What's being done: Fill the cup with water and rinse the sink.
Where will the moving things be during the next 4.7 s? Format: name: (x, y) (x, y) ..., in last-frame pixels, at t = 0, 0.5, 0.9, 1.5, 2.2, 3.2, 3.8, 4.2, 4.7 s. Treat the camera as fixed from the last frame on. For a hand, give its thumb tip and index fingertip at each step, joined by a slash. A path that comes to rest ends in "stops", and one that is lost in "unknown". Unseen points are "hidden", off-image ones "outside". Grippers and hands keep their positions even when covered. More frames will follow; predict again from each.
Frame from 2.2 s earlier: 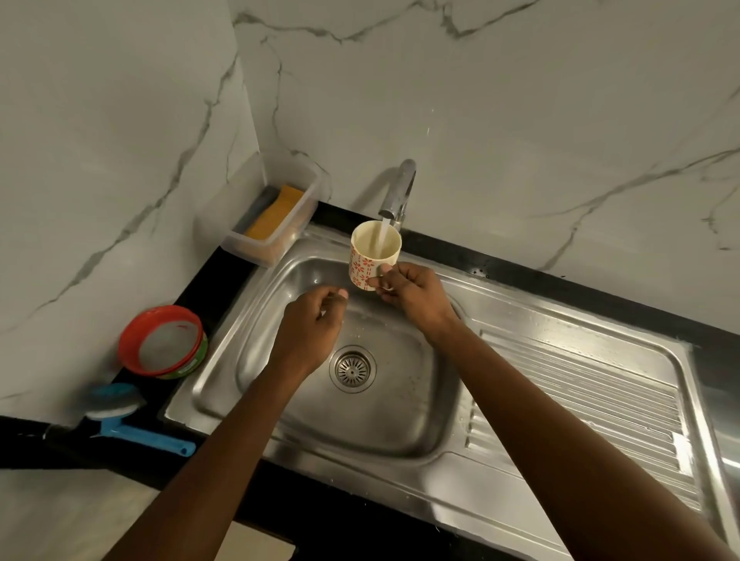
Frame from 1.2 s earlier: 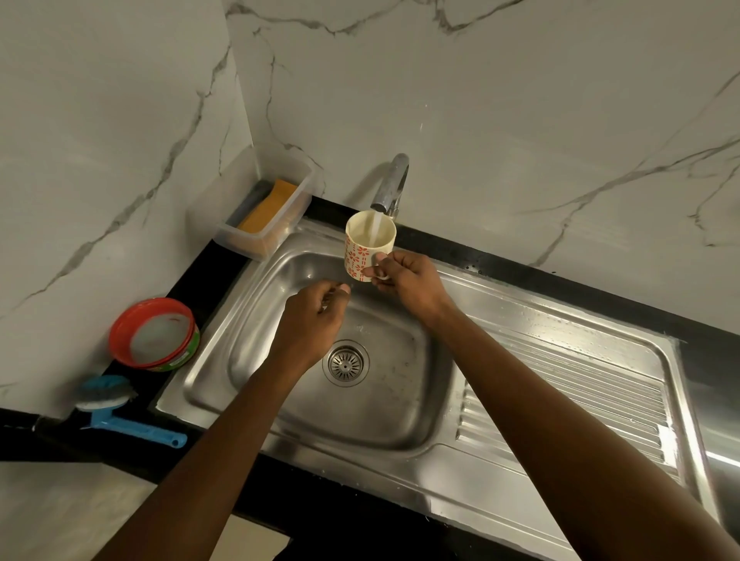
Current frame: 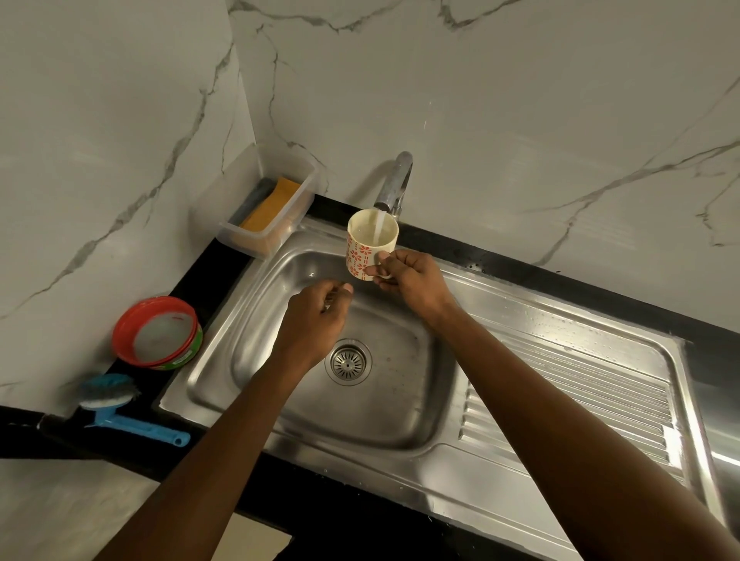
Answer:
cream mug with red flowers: (371, 244) (373, 245) (372, 246) (422, 298) (672, 490) (729, 452) (715, 402) (722, 375) (681, 358)
left hand: (347, 284)/(344, 308) (348, 286)/(346, 309) (348, 288)/(344, 313) (364, 313)/(372, 319) (587, 446)/(592, 418) (656, 448)/(665, 392) (634, 384)/(612, 345) (672, 402)/(659, 370) (631, 371)/(594, 335)
right hand: (384, 254)/(374, 266) (385, 256)/(375, 268) (385, 256)/(375, 268) (440, 314)/(426, 328) (717, 516)/(677, 528) outside/(739, 465) outside/(729, 414) outside/(739, 380) (702, 350)/(697, 362)

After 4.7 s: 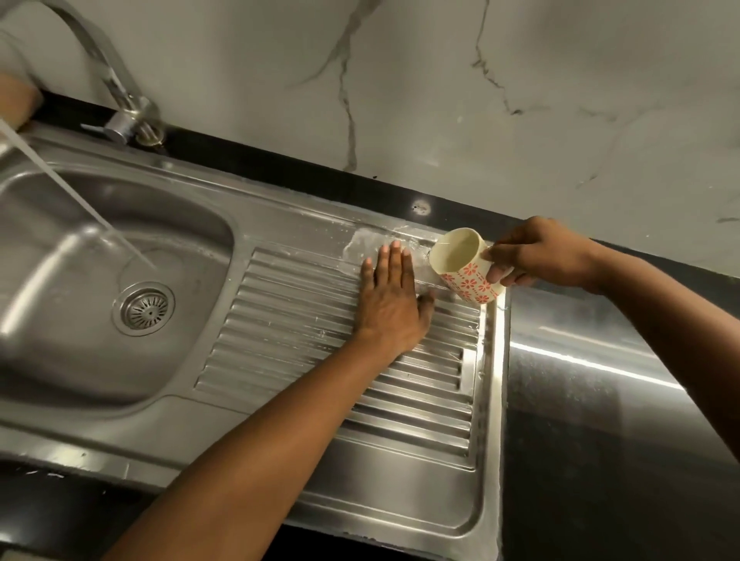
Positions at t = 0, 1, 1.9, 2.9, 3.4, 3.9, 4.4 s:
cream mug with red flowers: (466, 266) (437, 235) (493, 351) (465, 384) (386, 334) (436, 345) (385, 328)
left hand: (432, 289)/(403, 250) (396, 270)/(365, 232) (411, 314)/(384, 273) (334, 369)/(312, 321) (355, 344)/(347, 300) (325, 333)/(311, 288) (286, 311)/(262, 271)
right hand: (486, 254)/(484, 270) (463, 219)/(464, 240) (518, 328)/(516, 348) (482, 361)/(483, 386) (393, 320)/(404, 330) (442, 322)/(452, 338) (407, 313)/(407, 340)

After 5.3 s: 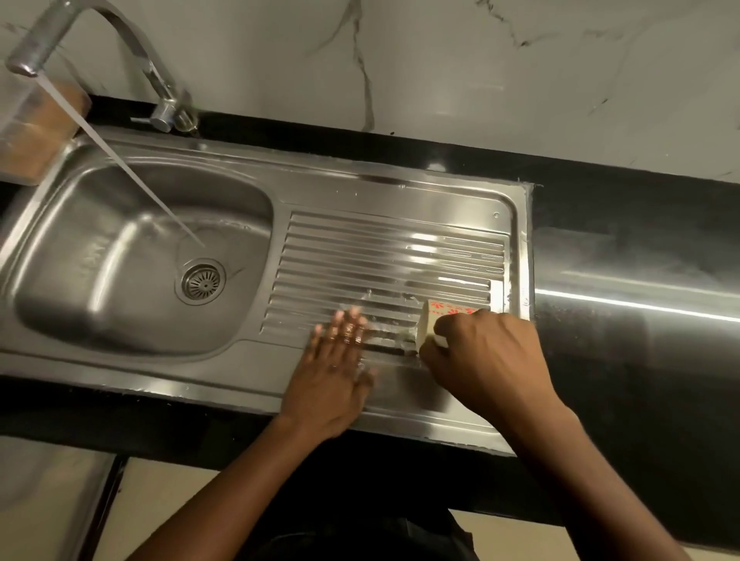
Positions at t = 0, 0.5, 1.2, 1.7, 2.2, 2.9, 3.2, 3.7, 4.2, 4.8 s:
cream mug with red flowers: (439, 324) (429, 339) (302, 358) (326, 323) (443, 326) (474, 309) (419, 291) (283, 242) (121, 169) (56, 145)
left hand: (373, 365)/(359, 317) (351, 357)/(338, 309) (277, 339)/(280, 292) (365, 366)/(380, 329) (340, 307)/(332, 268) (479, 264)/(487, 232) (377, 221)/(365, 191) (233, 218)/(223, 190) (86, 187)/(109, 191) (19, 182)/(49, 184)
right hand: (429, 331)/(459, 349) (442, 331)/(445, 358) (320, 356)/(312, 380) (351, 322)/(341, 348) (464, 329)/(452, 347) (497, 318)/(480, 336) (442, 297)/(425, 318) (307, 247)/(295, 272) (137, 168)/(143, 188) (79, 151)/(72, 164)

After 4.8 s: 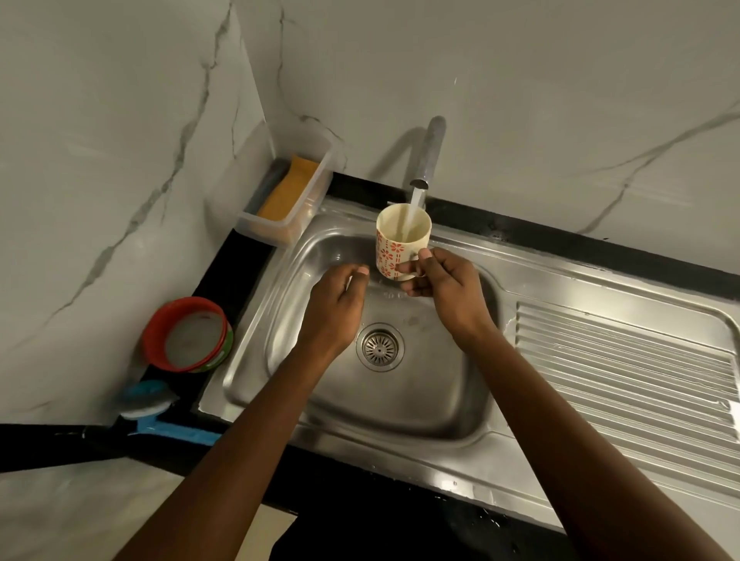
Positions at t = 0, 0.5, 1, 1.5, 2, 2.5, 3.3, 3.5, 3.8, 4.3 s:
cream mug with red flowers: (402, 241) (403, 238) (406, 235) (402, 230) (401, 225) (406, 229) (466, 284) (518, 292) (534, 286) (537, 286)
left hand: (361, 268)/(369, 269) (361, 262)/(367, 259) (359, 261)/(365, 258) (362, 258)/(365, 264) (364, 251)/(365, 265) (367, 254)/(370, 268) (408, 298)/(416, 285) (465, 304)/(471, 272) (509, 303)/(513, 266) (471, 291)/(454, 256)
right hand: (427, 250)/(408, 257) (430, 250)/(409, 258) (433, 248)/(413, 257) (431, 243)/(411, 250) (431, 238)/(410, 248) (434, 242)/(414, 249) (500, 295)/(479, 307) (551, 297)/(531, 312) (566, 280)/(552, 294) (574, 277)/(556, 290)

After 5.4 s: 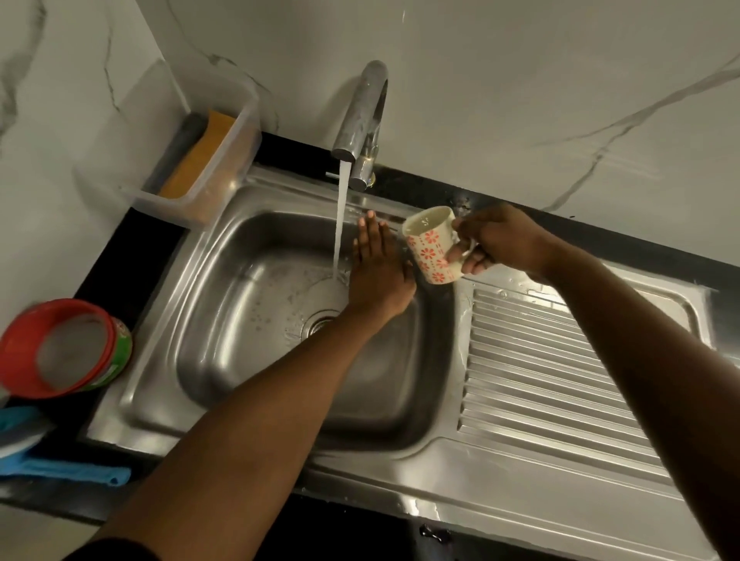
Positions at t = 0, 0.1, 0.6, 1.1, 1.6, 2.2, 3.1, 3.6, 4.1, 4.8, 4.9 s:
cream mug with red flowers: (434, 245) (421, 241) (416, 308) (258, 251) (281, 290) (303, 322) (356, 338) (250, 333) (304, 302) (352, 281) (348, 265)
left hand: (409, 261)/(383, 222) (410, 266)/(384, 221) (323, 305)/(322, 279) (270, 266)/(262, 214) (273, 270)/(282, 208) (293, 269)/(323, 229) (241, 336)/(251, 313) (201, 324)/(226, 289) (194, 346)/(211, 328) (303, 387)/(304, 393) (304, 369)/(308, 378)
right hand: (461, 226)/(451, 236) (446, 224)/(437, 233) (439, 304)/(427, 319) (273, 241)/(265, 259) (289, 283)/(283, 294) (322, 323)/(307, 329) (378, 324)/(364, 337) (262, 320)/(263, 337) (309, 304)/(312, 311) (374, 284)/(370, 300) (371, 271)/(359, 285)

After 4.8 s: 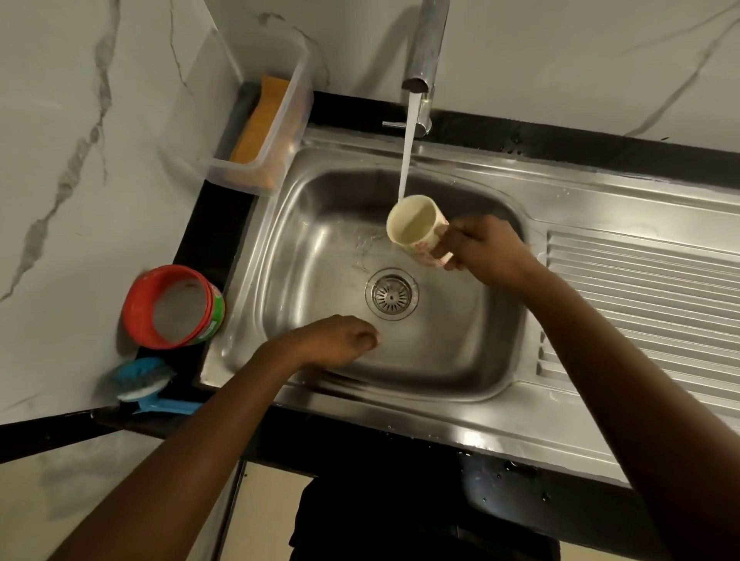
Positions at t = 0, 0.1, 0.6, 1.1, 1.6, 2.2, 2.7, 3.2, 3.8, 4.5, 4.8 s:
cream mug with red flowers: (420, 230) (415, 214) (410, 197) (411, 181) (407, 182) (411, 259) (444, 273) (431, 285) (468, 335) (451, 350) (353, 328)
left hand: (378, 337)/(378, 344) (377, 320)/(381, 329) (360, 287)/(369, 291) (352, 290)/(362, 293) (360, 279)/(369, 281) (352, 265)/(362, 267) (378, 239)/(384, 233) (376, 253)/(385, 249) (403, 326)/(413, 323) (409, 400)/(399, 406) (306, 380)/(294, 345)
right hand: (443, 231)/(439, 248) (440, 218)/(427, 233) (439, 204)/(420, 223) (441, 187)/(421, 199) (439, 188)/(419, 201) (440, 262)/(423, 279) (460, 277)/(443, 282) (448, 295)/(433, 299) (496, 313)/(483, 355) (450, 332)/(480, 348) (354, 330)/(366, 325)

